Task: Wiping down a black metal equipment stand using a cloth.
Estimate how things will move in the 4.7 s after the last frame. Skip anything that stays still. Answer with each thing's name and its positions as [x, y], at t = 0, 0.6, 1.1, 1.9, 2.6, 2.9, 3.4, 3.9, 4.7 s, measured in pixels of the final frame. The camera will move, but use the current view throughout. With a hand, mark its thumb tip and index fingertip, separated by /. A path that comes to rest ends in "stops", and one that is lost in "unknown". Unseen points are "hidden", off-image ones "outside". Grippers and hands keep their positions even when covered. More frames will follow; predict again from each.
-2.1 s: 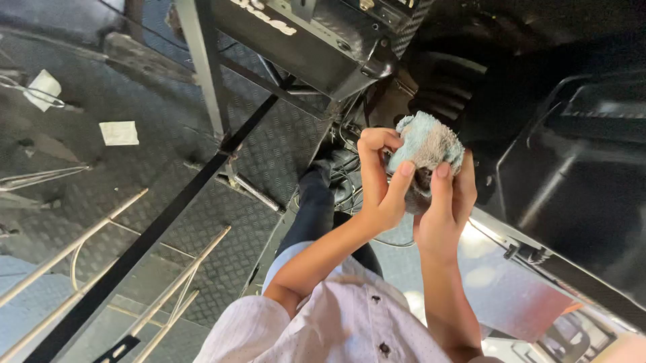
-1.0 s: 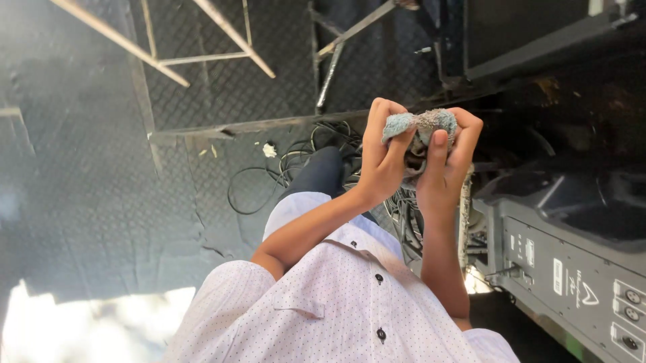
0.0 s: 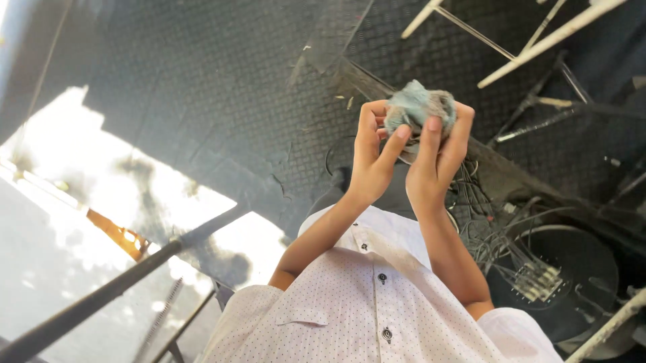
dirty light blue cloth: [418, 111] outside outside outside outside outside outside outside outside
left hand: [404, 128]/[396, 111] [266, 10]/outside outside outside outside outside outside outside outside
right hand: [441, 118]/[438, 109] [276, 3]/outside outside outside outside outside outside outside outside

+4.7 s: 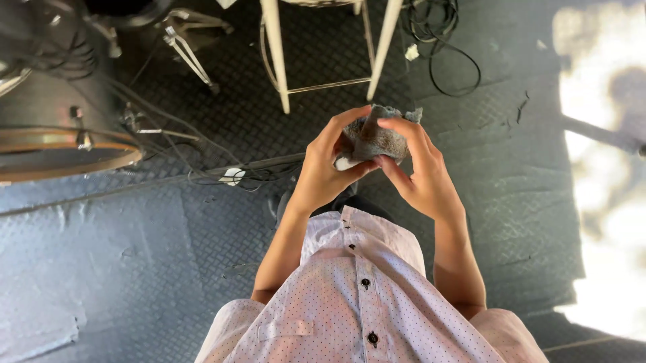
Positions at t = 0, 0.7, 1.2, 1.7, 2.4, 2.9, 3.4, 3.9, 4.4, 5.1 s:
dirty light blue cloth: [378, 136] [448, 67] [403, 9] outside outside outside outside outside outside outside
left hand: [378, 166]/[366, 109] [439, 79]/[437, 54] [405, 12]/[396, 8] outside outside outside outside outside outside outside
right hand: [380, 158]/[388, 122] [454, 74]/[487, 48] [393, 31]/outside outside outside outside outside outside outside outside

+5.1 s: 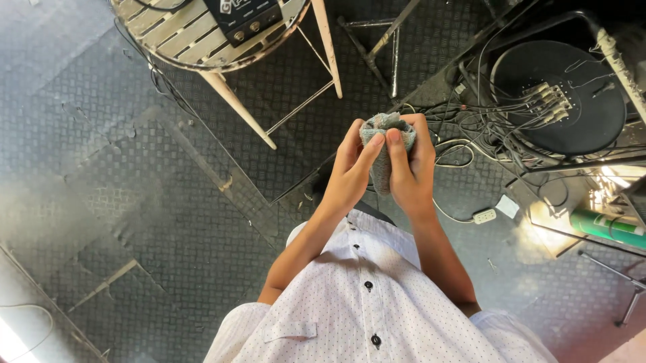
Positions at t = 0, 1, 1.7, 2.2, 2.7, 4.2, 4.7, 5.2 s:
dirty light blue cloth: [386, 139] [513, 6] outside outside outside [532, 66] outside outside
black metal keyboard stand: [396, 25] [396, 25] [396, 25] outside [429, 12] [388, 80] [396, 30] [402, 40]
left hand: [380, 137]/[381, 138] outside outside outside outside [509, 57]/[529, 46] outside outside
right hand: [392, 131]/[391, 130] outside outside outside outside [518, 91]/[503, 46] outside outside

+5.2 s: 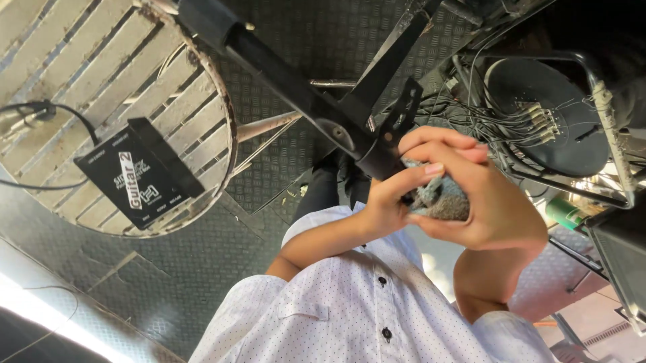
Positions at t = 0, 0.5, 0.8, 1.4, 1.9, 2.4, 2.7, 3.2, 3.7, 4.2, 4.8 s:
dirty light blue cloth: [440, 198] [412, 215] [424, 213] [424, 215] [417, 156] [348, 83] [321, 56] [340, 75] [405, 148] [485, 280] outside
black metal keyboard stand: [368, 91] [394, 128] [401, 131] [404, 120] [393, 17] outside outside outside [369, 23] [462, 186] outside
left hand: [433, 169]/[449, 161] [416, 184]/[422, 175] [420, 191]/[405, 189] [413, 196]/[439, 177] [390, 105]/[456, 71] [330, 63]/[387, 33] [309, 41]/[365, 11] [330, 63]/[383, 32] [393, 121]/[446, 95] [485, 261]/[520, 248] outside
right hand: [417, 225]/[404, 169] [399, 215]/[417, 164] [400, 215]/[407, 128] [403, 221]/[399, 142] [390, 153]/[391, 40] [328, 96]/outside [305, 76]/outside [323, 91]/outside [383, 148]/[374, 47] [461, 276]/[463, 212] outside

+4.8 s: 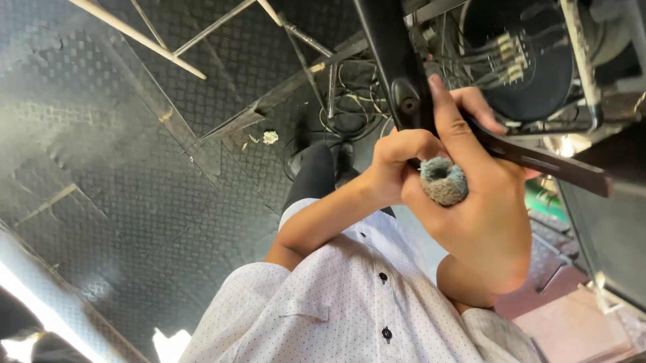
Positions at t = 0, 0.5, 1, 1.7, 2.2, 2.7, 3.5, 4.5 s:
dirty light blue cloth: [442, 180] [344, 340] outside outside outside outside outside outside
black metal keyboard stand: [404, 81] [336, 214] [277, 263] [44, 318] outside outside outside outside
left hand: [439, 152]/[468, 152] [357, 311]/[370, 320] [293, 355]/[308, 353] outside outside outside outside outside
right hand: [416, 176]/[441, 84] [331, 325]/[346, 280] outside/[256, 352] outside outside outside outside outside

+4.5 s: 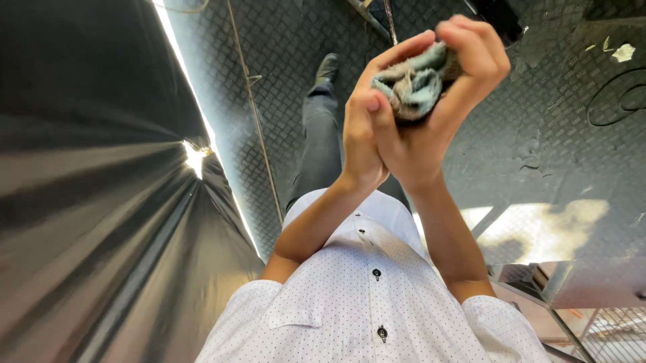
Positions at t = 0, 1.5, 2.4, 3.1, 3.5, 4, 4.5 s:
dirty light blue cloth: [414, 85] outside outside outside outside [515, 15] [489, 49]
black metal keyboard stand: [444, 15] outside outside stops
left hand: [370, 83]/[411, 60] outside outside outside outside [522, 27]/[516, 11] [488, 31]/[520, 14]
right hand: [370, 98]/[425, 45] outside outside outside outside outside/[522, 13] [484, 48]/[478, 57]

